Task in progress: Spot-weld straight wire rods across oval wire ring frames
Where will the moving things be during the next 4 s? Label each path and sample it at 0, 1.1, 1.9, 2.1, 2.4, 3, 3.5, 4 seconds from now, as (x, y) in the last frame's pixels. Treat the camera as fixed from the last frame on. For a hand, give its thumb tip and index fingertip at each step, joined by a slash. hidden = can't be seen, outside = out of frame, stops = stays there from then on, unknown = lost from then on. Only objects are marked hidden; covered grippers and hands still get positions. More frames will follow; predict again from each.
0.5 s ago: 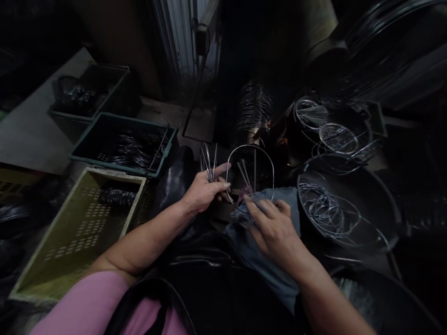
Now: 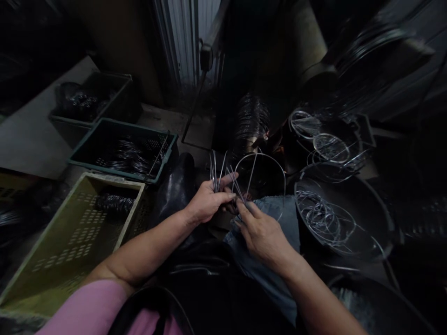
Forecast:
oval wire ring frame: (260, 186) (273, 172) (283, 183) (246, 189) (235, 184) (238, 186) (240, 182) (244, 172)
bundle of straight wire rods: (217, 175) (226, 160) (228, 162) (201, 170) (191, 171) (193, 171) (194, 166) (197, 156)
straight wire rod: (251, 177) (259, 164) (261, 174) (228, 185) (221, 179) (224, 182) (226, 177) (229, 167)
straight wire rod: hidden hidden hidden hidden (254, 178) (254, 177) (256, 172) (260, 162)
straight wire rod: hidden hidden hidden hidden (248, 178) (233, 191) (235, 185) (240, 174)
left hand: (237, 195)/(237, 175) (247, 178)/(248, 162) (246, 182)/(250, 168) (221, 188)/(227, 174) (211, 185)/(215, 172) (214, 187)/(217, 174) (216, 182)/(219, 169) (219, 172)/(221, 160)
right hand: (244, 221)/(235, 201) (251, 205)/(243, 187) unknown

